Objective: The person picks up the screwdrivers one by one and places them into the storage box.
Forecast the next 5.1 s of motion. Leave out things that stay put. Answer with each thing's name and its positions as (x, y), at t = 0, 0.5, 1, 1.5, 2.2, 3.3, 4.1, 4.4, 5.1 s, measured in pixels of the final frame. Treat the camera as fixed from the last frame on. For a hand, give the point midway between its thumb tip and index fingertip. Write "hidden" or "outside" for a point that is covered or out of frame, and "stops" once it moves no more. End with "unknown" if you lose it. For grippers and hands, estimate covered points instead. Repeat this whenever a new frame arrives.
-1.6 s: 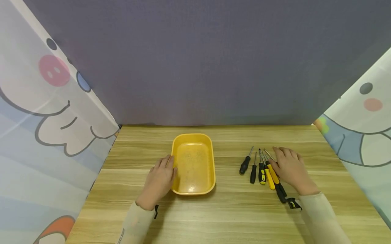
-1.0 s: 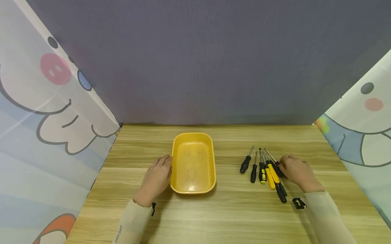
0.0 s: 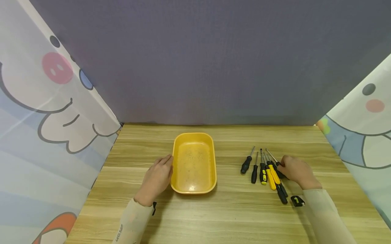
slim black screwdriver: (278, 163) (271, 160) (252, 157) (227, 159) (195, 164) (180, 176) stops
right hand: (285, 172) (277, 168) (254, 164) (228, 163) (196, 170) (185, 181) (221, 165) (243, 164) (278, 165)

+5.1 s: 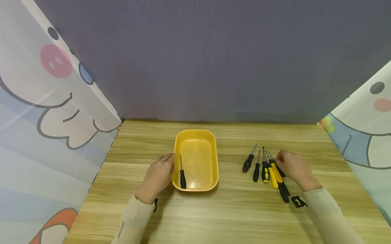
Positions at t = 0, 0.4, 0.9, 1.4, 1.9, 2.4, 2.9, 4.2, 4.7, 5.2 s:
short black screwdriver: (278, 168) (278, 168) (278, 168) (279, 168) (278, 164) (258, 154) (233, 157) (193, 176) (186, 177) (187, 177)
right hand: (281, 164) (282, 166) (282, 167) (282, 168) (280, 166) (261, 159) (232, 157) (193, 179) (193, 179) (204, 173)

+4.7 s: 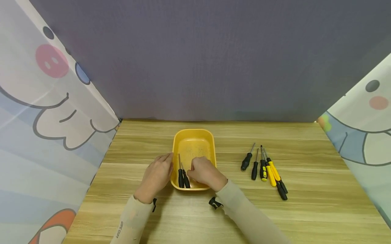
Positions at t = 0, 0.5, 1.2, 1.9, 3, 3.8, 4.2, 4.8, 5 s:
thick-handled black screwdriver: (248, 158) (248, 158) (248, 158) (247, 159) (246, 159) (242, 158) (234, 157) (205, 161) (198, 164)
right hand: (191, 179) (202, 172) (244, 166) (250, 161) (243, 160) (239, 159) (230, 157) (200, 163) (192, 167)

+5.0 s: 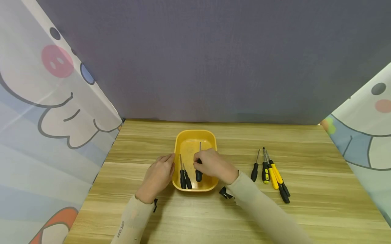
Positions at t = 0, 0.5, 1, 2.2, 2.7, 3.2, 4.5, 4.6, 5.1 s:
thick-handled black screwdriver: (199, 165) (196, 173) (197, 177) (198, 173) stops
yellow-handled screwdriver: (275, 169) (275, 169) (275, 169) (275, 169) (275, 169) (276, 170) (273, 167) (272, 167) (258, 166)
right hand: (194, 168) (191, 177) (192, 175) (255, 166) (277, 167) (277, 169) (276, 170) (275, 170) (261, 167)

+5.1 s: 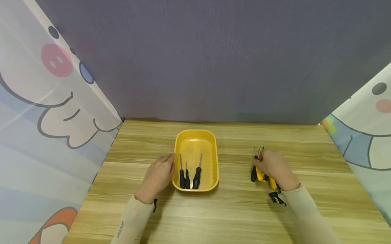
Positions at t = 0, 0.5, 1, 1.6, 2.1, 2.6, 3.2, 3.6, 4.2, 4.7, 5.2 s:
yellow-handled screwdriver: (258, 166) (236, 163) (212, 167) (205, 172) (205, 173) (210, 170) stops
yellow-handled screwdriver: (272, 182) (272, 182) (272, 182) (272, 182) (272, 182) (272, 182) (272, 182) (272, 182) (272, 182) (270, 174) (270, 173)
right hand: (261, 167) (238, 164) (214, 168) (204, 174) (204, 173) (212, 170) (234, 165) (255, 167) (275, 174) (274, 176) (274, 177)

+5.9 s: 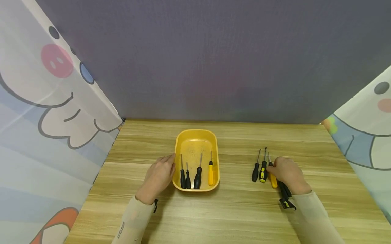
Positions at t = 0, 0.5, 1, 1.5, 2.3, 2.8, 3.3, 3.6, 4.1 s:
yellow-handled screwdriver: (272, 173) (264, 171) (245, 165) (219, 162) (204, 174) (205, 176) stops
right hand: (276, 175) (267, 172) (248, 164) (221, 163) (202, 173) (202, 170) (216, 166) (230, 166) (251, 170)

